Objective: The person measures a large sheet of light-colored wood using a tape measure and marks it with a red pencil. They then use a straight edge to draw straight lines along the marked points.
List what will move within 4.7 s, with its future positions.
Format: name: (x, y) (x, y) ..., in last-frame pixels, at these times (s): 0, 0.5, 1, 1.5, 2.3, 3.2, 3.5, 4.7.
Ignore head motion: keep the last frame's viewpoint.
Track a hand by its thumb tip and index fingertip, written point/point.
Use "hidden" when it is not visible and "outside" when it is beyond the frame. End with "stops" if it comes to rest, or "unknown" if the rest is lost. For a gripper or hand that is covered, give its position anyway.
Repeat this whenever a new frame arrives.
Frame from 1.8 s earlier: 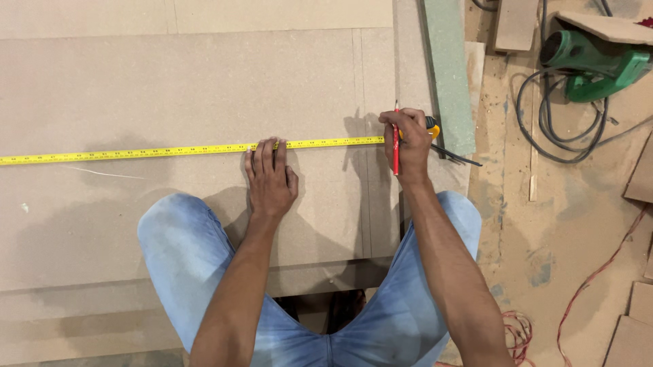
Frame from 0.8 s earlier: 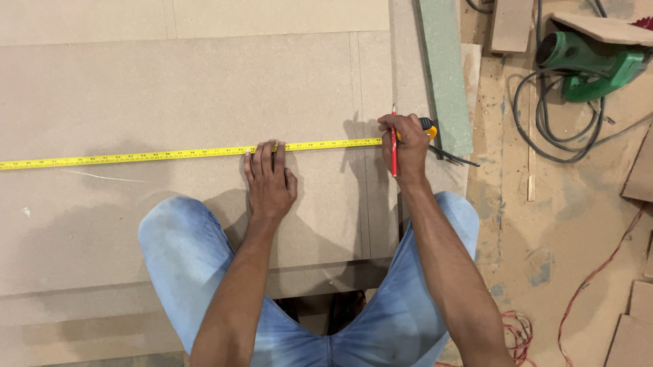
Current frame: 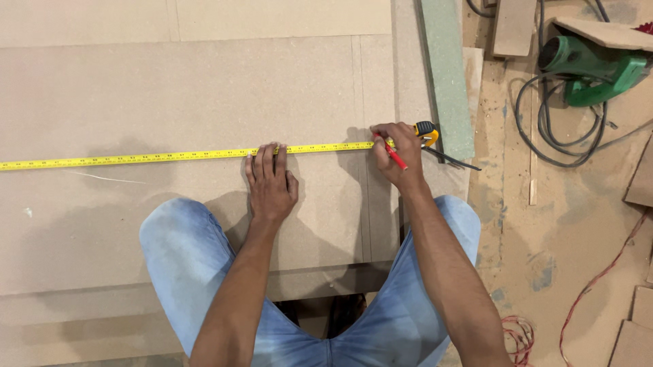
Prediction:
red pencil: (391, 152) (398, 153) (388, 147) (379, 146) (368, 146) (378, 144) (383, 138) (384, 132)
right hand: (382, 139)/(376, 131) (395, 139)/(381, 113) (374, 127)/(365, 135) (364, 140)/(359, 133) (353, 145)/(356, 140) (366, 138)/(369, 136) (371, 126)/(371, 127) (372, 136)/(366, 132)

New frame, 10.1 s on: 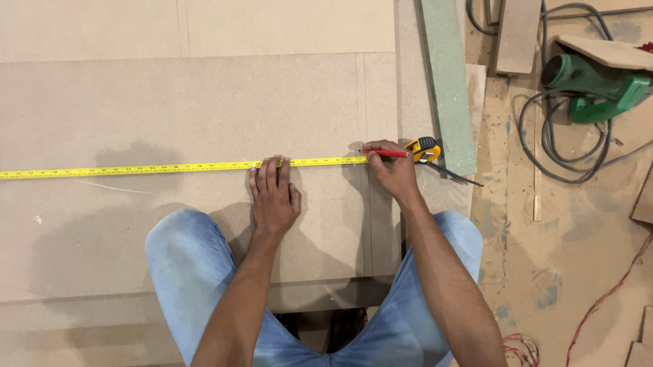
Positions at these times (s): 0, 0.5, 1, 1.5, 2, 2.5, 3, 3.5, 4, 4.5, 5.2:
red pencil: (386, 153) (385, 152) (386, 152) (385, 152) (385, 151) (385, 152) (385, 152) (386, 152) (385, 151) (432, 139) (425, 134)
yellow and black tape measure: (424, 150) (424, 149) (424, 149) (423, 150) (423, 148) (422, 149) (423, 148) (423, 149) (423, 148) (414, 150) (413, 138)
right hand: (372, 155)/(366, 148) (372, 154)/(366, 148) (372, 155)/(366, 148) (373, 154)/(367, 148) (373, 154)/(367, 147) (374, 154)/(367, 148) (373, 154)/(366, 147) (374, 154)/(368, 148) (373, 154)/(367, 147) (421, 131)/(417, 119) (401, 138)/(419, 122)

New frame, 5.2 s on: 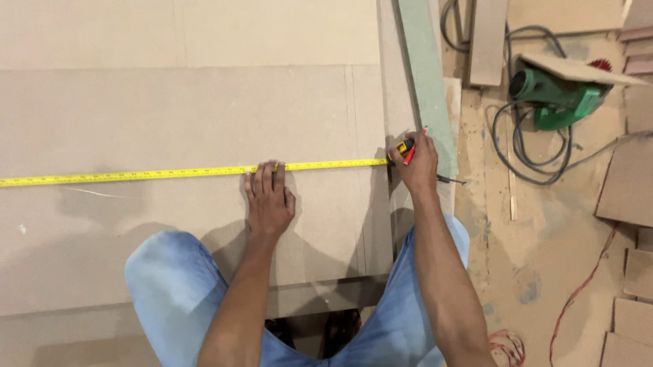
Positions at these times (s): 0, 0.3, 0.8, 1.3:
red pencil: (414, 149) (418, 153) (426, 158) (343, 212)
yellow and black tape measure: (404, 151) (405, 158) (404, 171) (325, 230)
left hand: (287, 191)/(280, 163) (291, 191)/(283, 164) (244, 177)/(254, 172) (165, 197)/(175, 190)
right hand: (392, 151)/(409, 137) (392, 163)/(414, 149) (401, 168)/(413, 167) (320, 220)/(316, 218)

